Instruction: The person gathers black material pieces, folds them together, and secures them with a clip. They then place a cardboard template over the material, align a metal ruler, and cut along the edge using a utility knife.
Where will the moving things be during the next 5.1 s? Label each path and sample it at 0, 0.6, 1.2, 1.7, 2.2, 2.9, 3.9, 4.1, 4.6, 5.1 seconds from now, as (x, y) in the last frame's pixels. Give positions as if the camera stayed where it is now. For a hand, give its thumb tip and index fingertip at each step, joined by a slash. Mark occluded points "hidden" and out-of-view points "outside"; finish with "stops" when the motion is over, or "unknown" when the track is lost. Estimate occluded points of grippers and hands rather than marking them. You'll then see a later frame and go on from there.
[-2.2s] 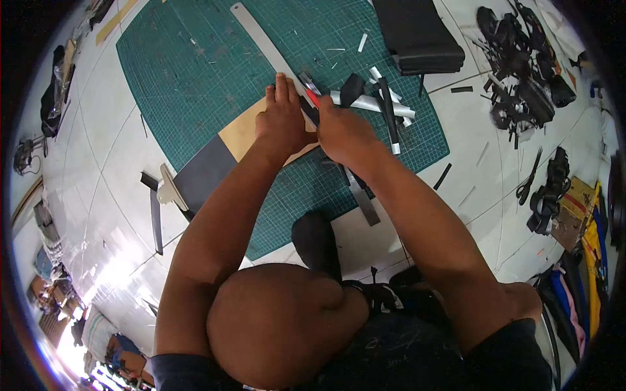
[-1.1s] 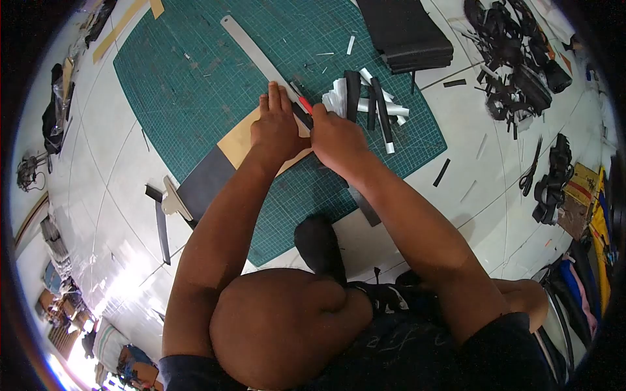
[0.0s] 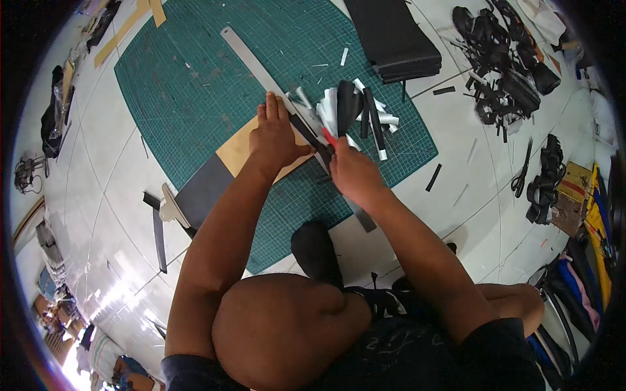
red utility knife: (329, 137) (303, 115) (351, 139) (314, 103) (309, 82) (341, 144) (466, 149) (383, 151) (405, 162) (412, 141)
black and white offcut strips: (356, 111) (356, 111) (356, 111) (356, 111) (368, 113) (433, 146) (466, 150) (496, 176) stops
right hand: (334, 157)/(342, 149) (313, 136)/(319, 129) (354, 162)/(360, 156) (308, 129)/(325, 118) (311, 103)/(322, 85) (325, 167)/(346, 148) (445, 147)/(461, 142) (364, 163)/(380, 153) (383, 167)/(388, 161) (388, 141)/(393, 127)

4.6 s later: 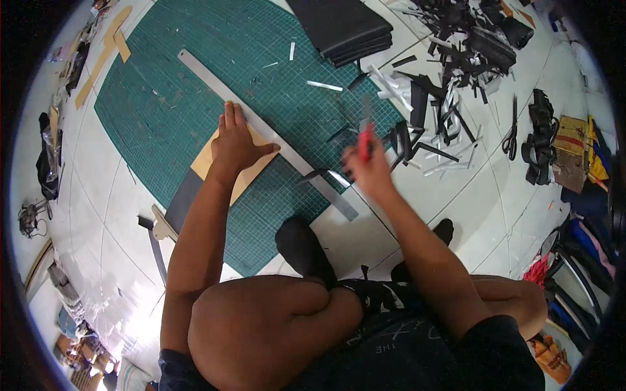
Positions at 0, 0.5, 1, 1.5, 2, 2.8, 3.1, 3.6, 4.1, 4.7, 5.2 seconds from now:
red utility knife: (366, 140) (370, 117) (461, 105) (398, 113) stops
long metal ruler: (268, 132) (268, 132) (268, 132) (268, 132) (268, 137) (258, 135) (258, 135) (302, 92) (313, 87) (295, 98) (260, 129)
tan cardboard template: (233, 162) (233, 162) (233, 162) (233, 162) (233, 162) (232, 150) (231, 150) (268, 117) (276, 109) stops
black and white offcut strips: (430, 122) (430, 122) (458, 119) (449, 121) stops
left hand: (276, 150)/(234, 105) (275, 150)/(234, 104) (275, 151)/(234, 106) (277, 151)/(237, 121) (259, 164)/(241, 129) (257, 164)/(239, 135) (258, 163)/(237, 136) (261, 164)/(239, 137) (266, 157)/(248, 130) (264, 155)/(242, 127) (265, 156)/(245, 125)
right hand: (346, 150)/(352, 143) (348, 123)/(352, 108) (447, 98)/(461, 98) (384, 117)/(404, 111) (303, 189)/(308, 170) (255, 132)/(263, 112) (256, 132)/(264, 118) (298, 91)/(305, 84) (308, 82)/(316, 77) (310, 155)/(317, 133) (287, 159)/(283, 138)

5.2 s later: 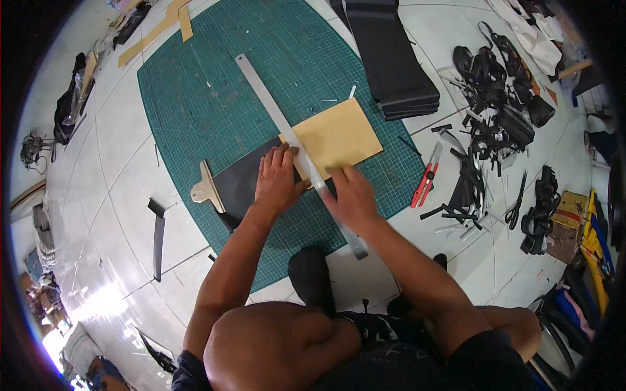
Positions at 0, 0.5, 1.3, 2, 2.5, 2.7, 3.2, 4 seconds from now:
long metal ruler: (302, 156) (302, 156) (285, 164) stops
tan cardboard template: (333, 139) (338, 133) (330, 142) (330, 143) (330, 143) (330, 143) (330, 143) (358, 188)
left hand: (305, 183)/(295, 149) (321, 183)/(298, 137) (298, 201)/(279, 149) (297, 197)/(275, 145) (297, 191)/(275, 146) stops
right hand: (327, 192)/(329, 172) (322, 160)/(317, 147) (312, 168)/(294, 138) (312, 168)/(293, 140) (311, 166)/(293, 139) (311, 169)/(292, 139) (312, 168)/(293, 139) (374, 181)/(386, 169)

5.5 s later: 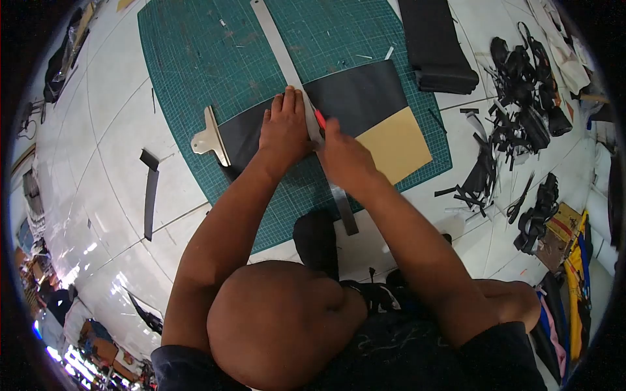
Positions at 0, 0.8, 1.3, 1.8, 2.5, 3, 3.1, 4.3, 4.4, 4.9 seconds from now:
red utility knife: (320, 119) (325, 120) (309, 102) (346, 181) (310, 104) (337, 166) (343, 178) (331, 150) (342, 176) (333, 131)
right hand: (327, 147)/(332, 133) (329, 150)/(339, 136) (318, 128)/(325, 117) (351, 206)/(358, 193) (320, 131)/(327, 118) (343, 194)/(351, 178) (347, 203)/(355, 187) (334, 177)/(344, 160) (346, 202)/(355, 186) (336, 153)/(345, 146)

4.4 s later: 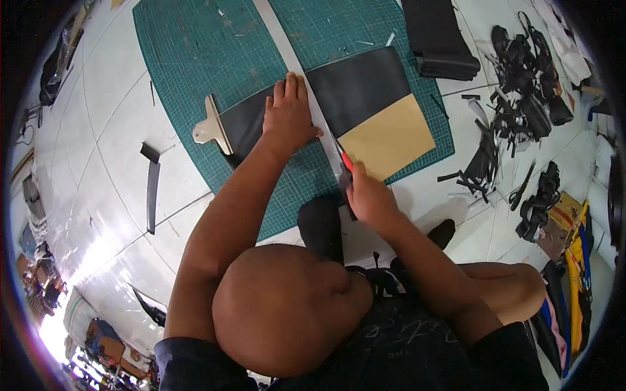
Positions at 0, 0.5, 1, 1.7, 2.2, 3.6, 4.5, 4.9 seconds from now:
red utility knife: (346, 160) (338, 115) (316, 93) (355, 174) (319, 96) (318, 93) (454, 147) (453, 151)
rectangular black material stack: (359, 88) (359, 88) (359, 88) (359, 88) (359, 88) (359, 88) (376, 86) (373, 85)
left hand: (318, 138)/(298, 80) (315, 132)/(298, 76) (311, 119)/(297, 76) (316, 133)/(299, 77) (312, 124)/(297, 76) (310, 117)/(297, 76) (353, 84)/(336, 49) (348, 86)/(340, 57)
right hand: (350, 187)/(358, 171) (339, 138)/(349, 131) (324, 121)/(329, 110) (358, 197)/(366, 186) (323, 122)/(332, 113) (323, 120)/(330, 109) (441, 148)/(452, 149) (406, 137)/(432, 123)

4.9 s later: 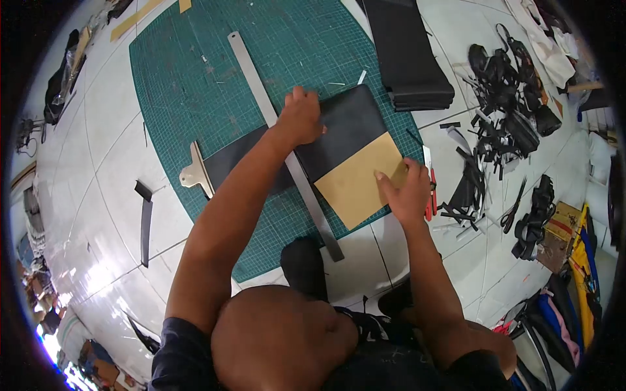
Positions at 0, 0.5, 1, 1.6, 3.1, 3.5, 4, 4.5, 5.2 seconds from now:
long metal ruler: (287, 149) (287, 149) (287, 149) (287, 149) (339, 80) (352, 84) stops
tan cardboard template: (363, 180) (363, 180) (363, 180) (363, 180) (363, 180) (363, 180) (368, 191) (391, 156) (282, 172)
clipped black material stack: (235, 160) (235, 160) (235, 160) (235, 160) (258, 181) (256, 183) (248, 165) (242, 152) (288, 168)
large metal clip: (197, 172) (197, 172) (197, 172) (197, 172) (196, 148) (209, 189) (207, 182) (284, 182) hidden
rectangular black material stack: (342, 127) (344, 137) (261, 115) (174, 262) (185, 268) stops
left hand: (322, 129)/(313, 101) (323, 127)/(317, 118) (242, 124)/(238, 112) (171, 275)/(172, 272) (276, 159)/(296, 147) (275, 160)/(290, 148) (270, 141)/(276, 127) (209, 148)/(200, 150) (242, 195)/(235, 188)
right hand: (381, 176)/(407, 159) (396, 188)/(418, 179) (404, 176)/(414, 166) (362, 183)/(368, 170) (398, 147)/(407, 134) (400, 188)/(413, 179) (396, 185)/(410, 183) (431, 160)/(426, 153) (317, 169)/(324, 153)

